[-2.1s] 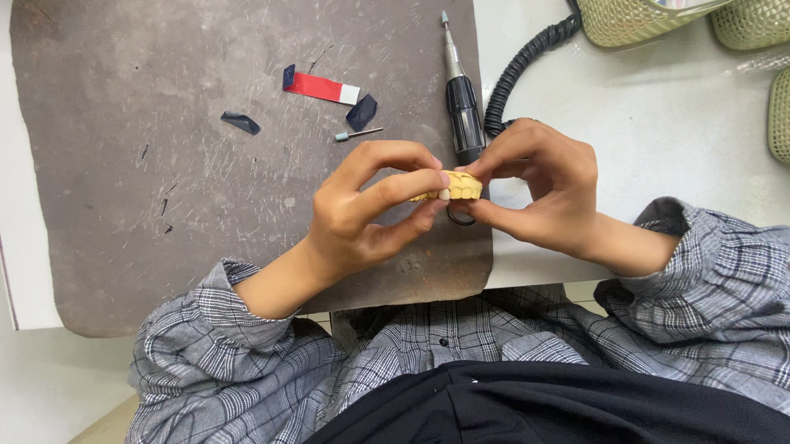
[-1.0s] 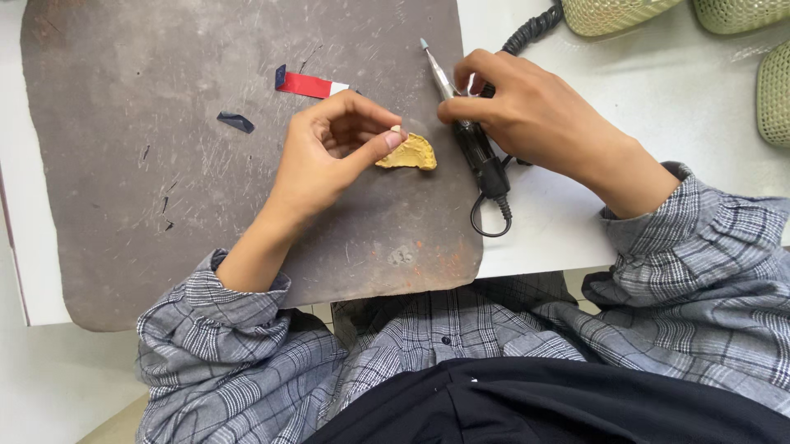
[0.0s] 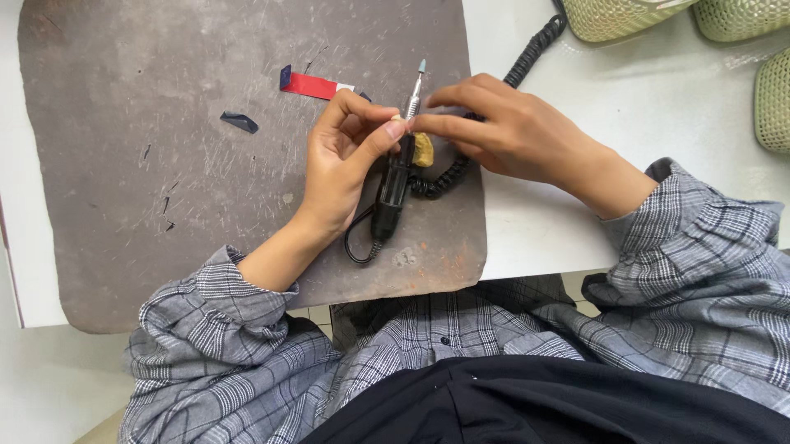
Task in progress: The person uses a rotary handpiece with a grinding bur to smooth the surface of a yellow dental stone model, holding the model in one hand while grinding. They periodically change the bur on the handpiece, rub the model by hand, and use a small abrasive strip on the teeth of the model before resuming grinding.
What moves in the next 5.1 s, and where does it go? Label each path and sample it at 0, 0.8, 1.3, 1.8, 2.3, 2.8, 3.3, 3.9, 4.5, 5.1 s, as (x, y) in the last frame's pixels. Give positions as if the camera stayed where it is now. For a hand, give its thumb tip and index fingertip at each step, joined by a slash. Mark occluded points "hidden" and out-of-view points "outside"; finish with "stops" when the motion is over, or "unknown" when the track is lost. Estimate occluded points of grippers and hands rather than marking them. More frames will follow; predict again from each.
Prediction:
black rotary handpiece: (397, 173) (470, 187) (582, 157) (536, 224) (537, 229) (529, 227) (526, 225) (523, 225) (540, 218) (530, 219)
small white tooth crown: (396, 118) (383, 111) (404, 128) (411, 140) (415, 144) (415, 139) hidden hidden (414, 142) (405, 131)
left hand: (394, 126)/(383, 117) (382, 121)/(369, 109) (399, 140)/(388, 131) (407, 152)/(393, 142) (410, 158)/(396, 148) (410, 155)/(396, 149) stops
right hand: (461, 136)/(423, 124) (455, 130)/(454, 133) (529, 124)/(506, 102) (459, 201)/(459, 170) (460, 183)/(455, 164) (453, 180)/(450, 161) (452, 178)/(451, 158) (446, 180)/(445, 157) (465, 181)/(457, 161) (449, 182)/(444, 156)

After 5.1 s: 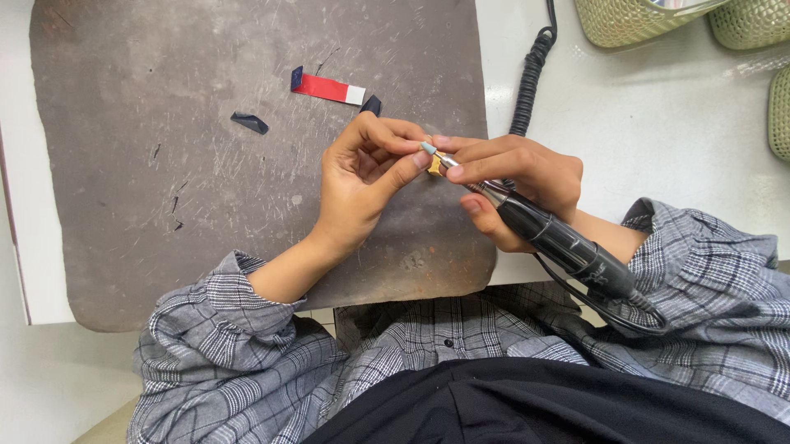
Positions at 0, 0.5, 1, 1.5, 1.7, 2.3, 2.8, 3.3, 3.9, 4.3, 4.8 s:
yellow dental stone model: (436, 165) (436, 165) (436, 165) (431, 161) (431, 161) (424, 167) (427, 164) (435, 166) (433, 177) (433, 177) (449, 186)
black rotary handpiece: (546, 232) (535, 163) (500, 197) (499, 200) (499, 200) (490, 209) (497, 204) (509, 214) (516, 224) (516, 226) (536, 203)
small white tooth crown: (418, 138) (411, 129) (423, 141) hidden hidden hidden (422, 168) (429, 176) (437, 188) (435, 189) (462, 180)
left hand: (418, 159)/(405, 153) (408, 136)/(396, 130) (418, 143)/(414, 132) (414, 140)/(411, 134) (415, 140)/(408, 133) (425, 167)/(402, 154) (432, 178)/(422, 146) (430, 185)/(432, 153) (441, 199)/(438, 158) (435, 199)/(439, 162) (451, 230)/(442, 165)
right hand: (462, 192)/(459, 166) (455, 137)/(477, 132) (435, 179)/(459, 154) (435, 181)/(457, 156) (435, 181)/(459, 157) (434, 179)/(461, 166) (448, 166)/(465, 162) (455, 167)/(473, 165) (455, 176)/(484, 175) (453, 180)/(486, 179) (467, 170)/(493, 167)

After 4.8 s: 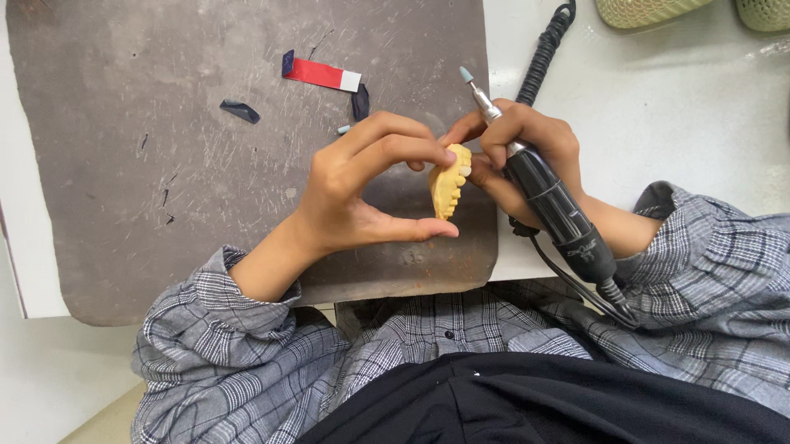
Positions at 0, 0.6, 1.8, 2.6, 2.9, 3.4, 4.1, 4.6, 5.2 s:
yellow dental stone model: (449, 180) (437, 187) (430, 171) (452, 171) (453, 172) (453, 173) (448, 168) (422, 126) (426, 124)
black rotary handpiece: (543, 195) (541, 196) (567, 151) (576, 147) (577, 150) (578, 149) (574, 156) (496, 188) (601, 208)
small white tooth crown: (464, 170) hidden (434, 164) (434, 173) (434, 175) (435, 174) (426, 165) (418, 157) (431, 181)
left hand: (453, 224)/(443, 155) (460, 212)/(436, 153) (445, 185)/(420, 149) (423, 172)/(421, 165) (425, 175)/(422, 166) (424, 176)/(424, 168) (417, 165)/(417, 157) (406, 157)/(412, 149) (418, 174)/(430, 176)
right hand: (470, 160)/(498, 156) (458, 170)/(491, 157) (473, 144)/(497, 126) (483, 137)/(505, 121) (483, 138)/(504, 120) (483, 139)/(506, 119) (476, 152)/(509, 127) (445, 154)/(457, 144) (515, 193)/(491, 169)

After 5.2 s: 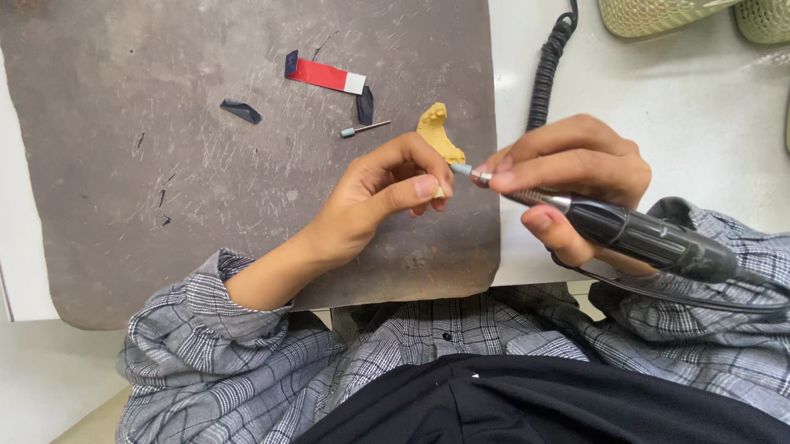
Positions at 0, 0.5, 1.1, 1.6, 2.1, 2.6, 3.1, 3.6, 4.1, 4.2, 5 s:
black rotary handpiece: (611, 226) (624, 230) (622, 228) (620, 225) (616, 219) (626, 216) (625, 221) (618, 218) stops
small white tooth crown: (439, 191) (448, 207) (450, 209) (448, 208) (445, 205) (453, 205) (446, 191) stops
left hand: (427, 185)/(438, 186) (439, 199)/(452, 203) (440, 200)/(453, 204) (441, 197)/(454, 202) (438, 193)/(454, 200) (441, 199)/(449, 203) (431, 182)/(448, 188) stops
right hand: (526, 208)/(501, 183) (542, 215)/(517, 220) (534, 212)/(512, 215) (533, 212)/(512, 212) (530, 206)/(511, 209) (553, 203)/(526, 208) (545, 201)/(518, 205) (534, 202)/(513, 204) (528, 204)/(511, 205) stops

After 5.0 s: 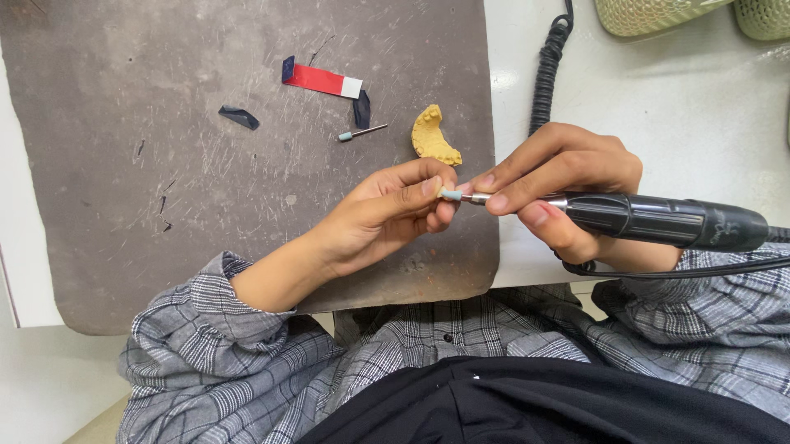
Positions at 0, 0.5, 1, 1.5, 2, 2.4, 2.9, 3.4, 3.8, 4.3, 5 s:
yellow dental stone model: (432, 136) (432, 136) (436, 143) (438, 155) (444, 159) (438, 161) (446, 180) (448, 192) (453, 187) (448, 170) (449, 182)
black rotary handpiece: (615, 216) (632, 167) (516, 190) (544, 167) (567, 149) (576, 144) (586, 157) (586, 161) (596, 165) (567, 232) (558, 251)
small white tooth crown: (441, 192) (421, 153) (421, 151) (422, 150) (428, 154) (441, 154) (445, 178) (444, 188) (447, 187) (434, 192) hidden
left hand: (429, 183)/(451, 190) (411, 153)/(419, 151) (419, 146)/(412, 137) (418, 150)/(412, 137) (420, 154)/(419, 142) (440, 193)/(430, 145) (436, 202)/(436, 167) (445, 215)/(434, 175) (438, 214)/(414, 143) (426, 203)/(434, 139) (430, 207)/(441, 156)
right hand: (521, 204)/(505, 207) (579, 132)/(529, 134) (450, 178)/(455, 147) (455, 155)/(494, 149) (470, 154)/(504, 142) (479, 155)/(509, 137) (486, 176)/(520, 151) (491, 188)/(522, 156) (496, 190)/(535, 158) (480, 201)/(523, 198) (471, 208)/(523, 218)

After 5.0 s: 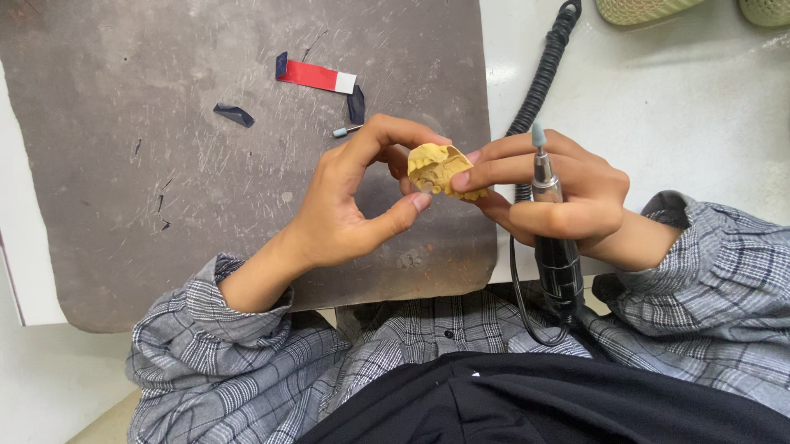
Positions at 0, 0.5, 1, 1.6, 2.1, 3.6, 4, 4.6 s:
yellow dental stone model: (441, 170) (441, 173) (446, 155) (453, 177) (434, 144) (428, 133) stops
black rotary handpiece: (554, 241) (555, 244) (575, 223) (579, 215) (545, 205) (602, 227) (599, 226) (593, 223)
small white tooth crown: hidden hidden (435, 185) (423, 178) (414, 172) (438, 175) stops
left hand: (423, 198)/(433, 145) (422, 199)/(429, 147) (424, 191)/(427, 163) (423, 200)/(423, 183) (407, 181)/(401, 168) (431, 180)/(436, 171) stops
right hand: (465, 198)/(518, 207) (464, 199)/(516, 209) (480, 198)/(528, 184) (479, 196)/(527, 180) (461, 174)/(498, 165) (509, 193)/(490, 194) (506, 194)/(489, 191) (502, 192)/(485, 190)

